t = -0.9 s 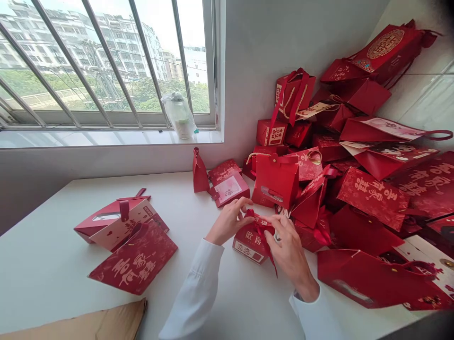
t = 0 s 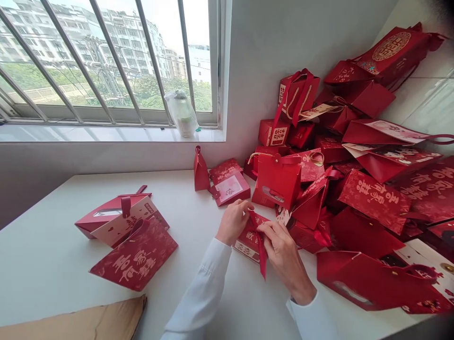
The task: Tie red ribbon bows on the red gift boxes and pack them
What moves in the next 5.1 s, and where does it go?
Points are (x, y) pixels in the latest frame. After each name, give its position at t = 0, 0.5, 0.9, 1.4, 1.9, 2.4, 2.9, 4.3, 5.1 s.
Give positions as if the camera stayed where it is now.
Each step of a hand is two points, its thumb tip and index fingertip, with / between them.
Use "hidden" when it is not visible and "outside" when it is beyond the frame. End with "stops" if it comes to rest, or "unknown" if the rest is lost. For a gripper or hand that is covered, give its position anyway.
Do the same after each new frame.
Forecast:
small red gift box with ribbon bow: (253, 238) (254, 239) (255, 238) (256, 239) (259, 241) (259, 240) (260, 238) (260, 240) (261, 243)
left hand: (246, 213)/(255, 211) (248, 215)/(245, 216) (243, 224)/(234, 230) (242, 222)/(238, 228) (248, 229)/(252, 233) (259, 228)/(256, 231) (261, 229)/(254, 224) (261, 223)/(261, 229) (264, 227)/(259, 232)
right hand: (268, 234)/(254, 230) (270, 228)/(267, 219) (276, 225)/(273, 218) (273, 224)/(275, 213) (268, 226)/(266, 219) (268, 225)/(268, 217) (270, 221)/(268, 216) (258, 216)/(260, 221) (273, 235)/(271, 236)

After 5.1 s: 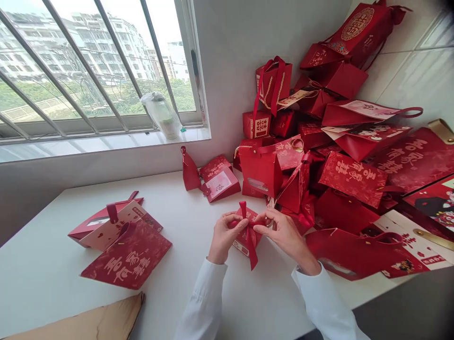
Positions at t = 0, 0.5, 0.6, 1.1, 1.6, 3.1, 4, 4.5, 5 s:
left hand: (249, 218)/(246, 223) (249, 222)/(248, 223) (249, 222)/(249, 224) (245, 225)/(242, 234) (230, 229)/(232, 228) (227, 220)/(228, 230) (228, 219)/(230, 229) (244, 243)/(255, 235) (243, 232)/(244, 229)
right hand: (256, 224)/(256, 225) (257, 215)/(264, 224) (256, 215)/(264, 224) (250, 213)/(259, 220) (245, 212)/(248, 208) (247, 224)/(253, 229) stops

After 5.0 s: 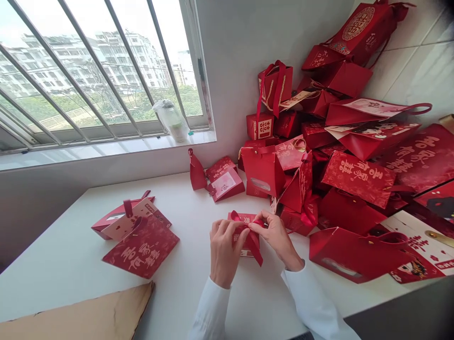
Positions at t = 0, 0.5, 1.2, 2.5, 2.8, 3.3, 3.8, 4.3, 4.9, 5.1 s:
left hand: (244, 229)/(246, 226) (244, 233)/(244, 227) (229, 213)/(227, 208) (240, 218)/(229, 209) (245, 228)/(233, 210) (226, 232)/(223, 240) (224, 233)/(219, 249) (230, 237)/(227, 242) (228, 236)/(232, 236) (238, 236)/(237, 237)
right hand: (250, 223)/(256, 226) (250, 222)/(255, 226) (246, 223)/(251, 218) (250, 224)/(249, 220) (251, 222)/(252, 215) (250, 219)/(252, 210) (252, 220)/(252, 216) (251, 224)/(249, 225) stops

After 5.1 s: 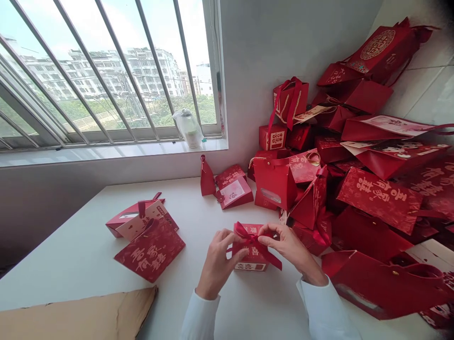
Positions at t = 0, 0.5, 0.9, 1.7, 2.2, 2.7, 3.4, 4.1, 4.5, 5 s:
left hand: (247, 248)/(246, 248) (241, 240)/(228, 255) (240, 238)/(226, 256) (238, 241)/(226, 255) (234, 238)/(228, 252) (255, 243)/(256, 243) (254, 238)/(256, 243) (253, 238)/(253, 243) (256, 243)/(254, 240) (254, 246)/(254, 243)
right hand: (259, 237)/(260, 239) (259, 226)/(276, 240) (258, 228)/(273, 241) (259, 228)/(270, 238) (261, 232)/(273, 246) (261, 227)/(273, 241) (258, 228)/(271, 239) (262, 225)/(265, 223) (267, 266)/(279, 280) (267, 268)/(282, 285)

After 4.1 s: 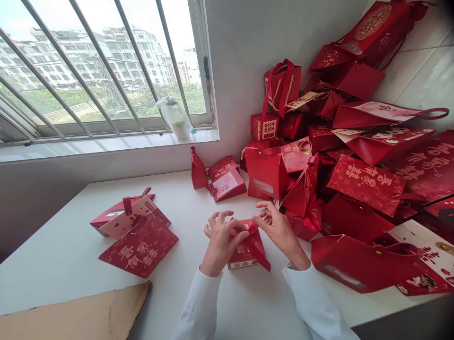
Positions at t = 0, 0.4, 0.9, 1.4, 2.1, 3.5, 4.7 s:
left hand: (246, 229)/(245, 234) (248, 234)/(246, 231) (246, 237)/(246, 234) (247, 237)/(247, 234) (232, 222)/(231, 229) (237, 225)/(231, 233) (237, 229)/(242, 233)
right hand: (254, 216)/(257, 214) (259, 255)/(271, 267) (259, 257)/(273, 272) (255, 262)/(270, 277) (251, 237)/(254, 239) (258, 254)/(258, 262) (255, 254)/(258, 252)

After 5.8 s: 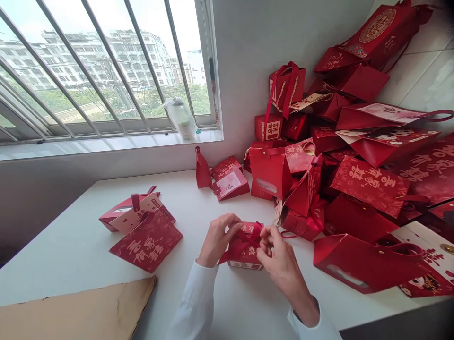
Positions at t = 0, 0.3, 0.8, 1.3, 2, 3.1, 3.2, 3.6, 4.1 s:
left hand: (242, 222)/(242, 232) (252, 239)/(249, 236) (247, 235)/(246, 231) (236, 225)/(238, 225) (239, 225)/(238, 224) (237, 223)/(230, 214) (237, 223)/(229, 213) (236, 224)/(226, 216) (237, 249)/(232, 259)
right hand: (262, 249)/(261, 240) (261, 249)/(260, 240) (256, 246)/(260, 239) (253, 229)/(258, 231) (252, 227)/(254, 231) (257, 228)/(259, 233) (257, 228)/(258, 233) (258, 230)/(258, 233) (256, 228)/(257, 222)

